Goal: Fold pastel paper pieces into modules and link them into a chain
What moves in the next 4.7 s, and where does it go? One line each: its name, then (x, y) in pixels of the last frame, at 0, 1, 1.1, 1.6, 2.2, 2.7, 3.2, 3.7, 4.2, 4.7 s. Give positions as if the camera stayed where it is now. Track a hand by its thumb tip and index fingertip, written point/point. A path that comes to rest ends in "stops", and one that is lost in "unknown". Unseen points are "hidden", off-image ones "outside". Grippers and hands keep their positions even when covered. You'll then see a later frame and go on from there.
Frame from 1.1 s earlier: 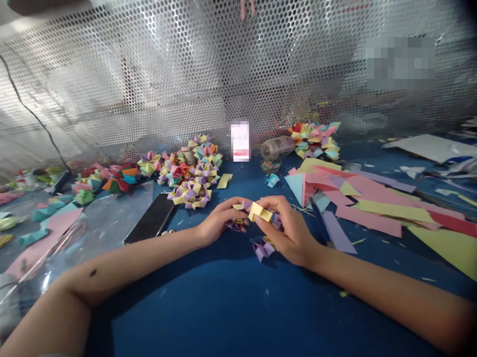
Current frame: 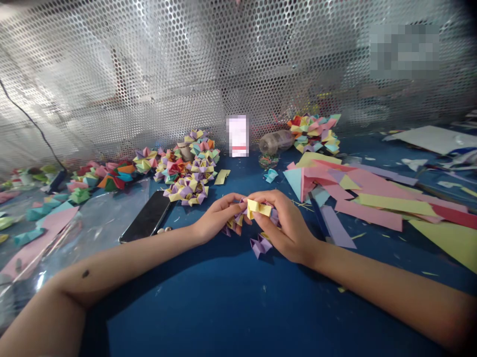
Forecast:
yellow folded paper module: (258, 208) (257, 207) (255, 209) (255, 209) (254, 214) (255, 210) (255, 214) (254, 216) (251, 210) (246, 212)
right hand: (258, 214)/(253, 205) (257, 210)/(253, 205) (254, 214)/(250, 207) (258, 210)/(251, 206) (261, 216)/(251, 213) (262, 212)/(254, 207) (260, 214)/(250, 210) (258, 213)/(251, 213) (260, 204)/(252, 205) (257, 213)/(252, 216)

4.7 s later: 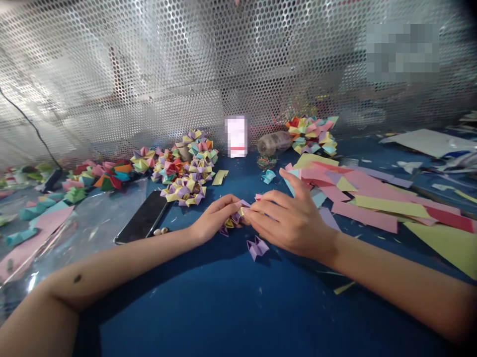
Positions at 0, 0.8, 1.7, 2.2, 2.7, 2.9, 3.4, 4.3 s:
purple and yellow paper chain: (233, 220) (246, 230) (252, 242) (239, 218) (237, 224) (236, 226) (257, 222) (257, 226)
yellow folded paper module: (243, 213) (252, 206) (253, 209) (240, 192) (236, 199) (239, 200) (244, 198) (259, 200)
left hand: (245, 203)/(244, 209) (249, 215)/(250, 210) (250, 218)/(244, 218) (240, 202)/(240, 202) (243, 207)/(244, 207) (246, 208)/(248, 207) (241, 206)/(240, 197) (250, 212)/(243, 207)
right hand: (254, 214)/(249, 217) (256, 204)/(252, 207) (250, 210)/(249, 208) (253, 206)/(256, 193) (254, 216)/(242, 207) (251, 220)/(241, 209) (257, 202)/(251, 199) (257, 210)/(260, 200)

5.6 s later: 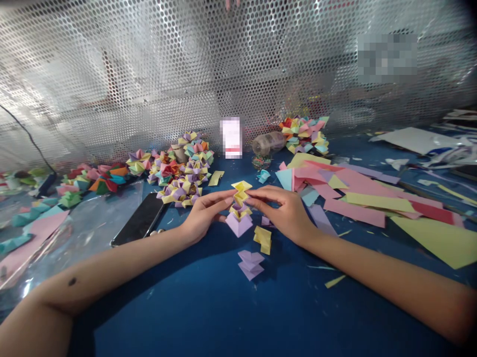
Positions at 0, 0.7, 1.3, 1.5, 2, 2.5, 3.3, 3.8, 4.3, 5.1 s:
purple and yellow paper chain: (239, 211) (249, 216) (248, 218) (249, 216) (241, 211) (248, 207) (235, 221) (228, 224) (225, 230) (219, 244)
yellow folded paper module: (241, 189) (242, 197) (242, 200) (242, 198) (242, 199) (242, 200) (242, 201) (243, 203) (242, 215) (238, 230)
purple folded paper module: (251, 264) (251, 264) (251, 264) (251, 264) (251, 264) (251, 264) (251, 264) (251, 264) (248, 265) (297, 284)
left hand: (233, 203)/(236, 193) (237, 213)/(237, 201) (237, 210)/(238, 205) (236, 211)/(236, 205) (237, 210)/(233, 210) (238, 208)/(236, 205) (228, 194)/(232, 198) (236, 206)/(237, 201) (236, 210)/(243, 204) (241, 227)/(243, 219)
right hand: (249, 200)/(245, 195) (250, 206)/(246, 206) (249, 208)/(248, 210) (250, 206)/(249, 208) (250, 207)/(249, 209) (252, 202)/(243, 202) (247, 209)/(247, 203) (247, 214)/(247, 208) (246, 269)/(248, 256) (300, 280)/(266, 269)

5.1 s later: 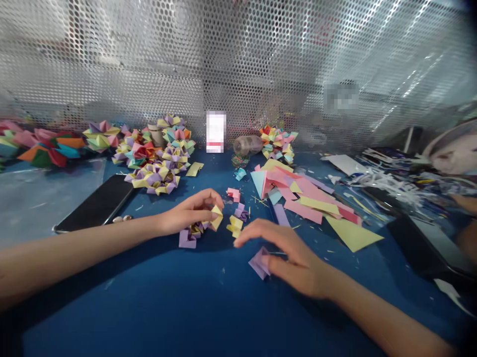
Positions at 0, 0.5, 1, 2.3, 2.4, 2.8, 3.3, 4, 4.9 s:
purple and yellow paper chain: (196, 230) (196, 233) (197, 230) (205, 257) (206, 259) (208, 260) (210, 260) (223, 275) (217, 241)
yellow folded paper module: (216, 218) (221, 227) (222, 221) (230, 228) (231, 227) (231, 227) (231, 229) (233, 236) hidden
purple folded paper module: (260, 263) (257, 271) (254, 220) (244, 245) (245, 243) (237, 238) (234, 239) (244, 240) (236, 215)
left hand: (219, 215)/(221, 209) (223, 228)/(224, 219) (224, 222)/(225, 214) (234, 231)/(228, 223) (234, 231)/(228, 223) (235, 232)/(233, 226) (234, 232)/(233, 229) (234, 244)/(236, 236) (227, 219)/(228, 219)
right hand: (264, 259)/(239, 250) (264, 271)/(258, 265) (259, 224)/(263, 225) (246, 243)/(233, 242) (245, 241)/(232, 239) (246, 240)/(236, 235) (248, 243)/(238, 239) (246, 242)/(241, 244) (249, 238)/(250, 233)

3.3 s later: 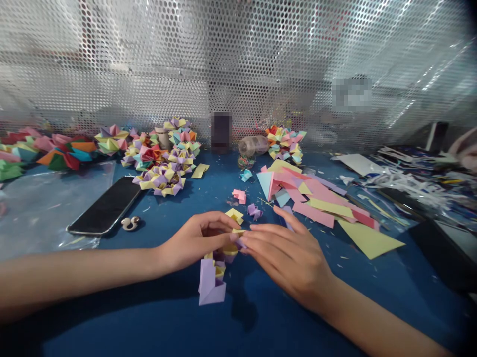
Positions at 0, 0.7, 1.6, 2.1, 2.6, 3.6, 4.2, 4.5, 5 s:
purple and yellow paper chain: (216, 265) (229, 281) (223, 245) (258, 280) (238, 272) (202, 269) stops
purple folded paper module: (240, 243) (251, 244) (243, 218) (244, 237) (248, 230) (237, 239) (235, 239) (234, 238) (235, 234)
yellow folded paper module: (235, 215) (235, 215) (235, 215) (235, 215) (235, 215) (268, 218) (250, 252) (252, 258) (246, 256)
left hand: (240, 236)/(240, 232) (241, 249)/(242, 240) (233, 223)/(234, 222) (235, 250)/(238, 244) (237, 236)/(239, 223) (240, 245)/(237, 245) (237, 242)/(240, 246) (238, 240)/(235, 244) (241, 237)/(237, 238)
right hand: (255, 248)/(245, 243) (253, 247)/(248, 249) (256, 242)/(257, 237) (255, 251)/(251, 250) (252, 248)/(252, 247) (263, 225)/(269, 226) (253, 254)/(241, 243) (254, 258)/(238, 258) (255, 254)/(236, 255)

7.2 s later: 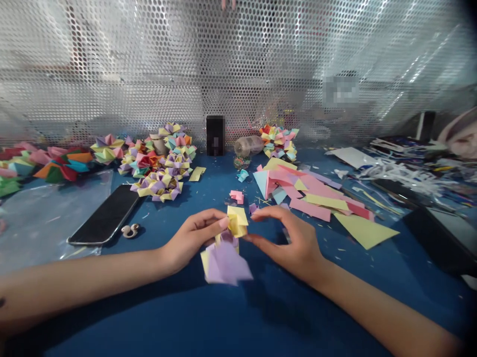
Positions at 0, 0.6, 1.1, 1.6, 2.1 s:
purple and yellow paper chain: (224, 253) (214, 281) (215, 281) (212, 281) (213, 268)
yellow folded paper module: (238, 221) (228, 228) (225, 232) (223, 235) (231, 222)
left hand: (230, 222)/(231, 226) (242, 243)/(232, 239) (237, 243)/(232, 238) (238, 247)/(231, 241) (230, 232)/(230, 218)
right hand: (250, 236)/(254, 217) (253, 248)/(239, 240) (246, 248)/(240, 235) (245, 255)/(235, 247) (253, 236)/(245, 232)

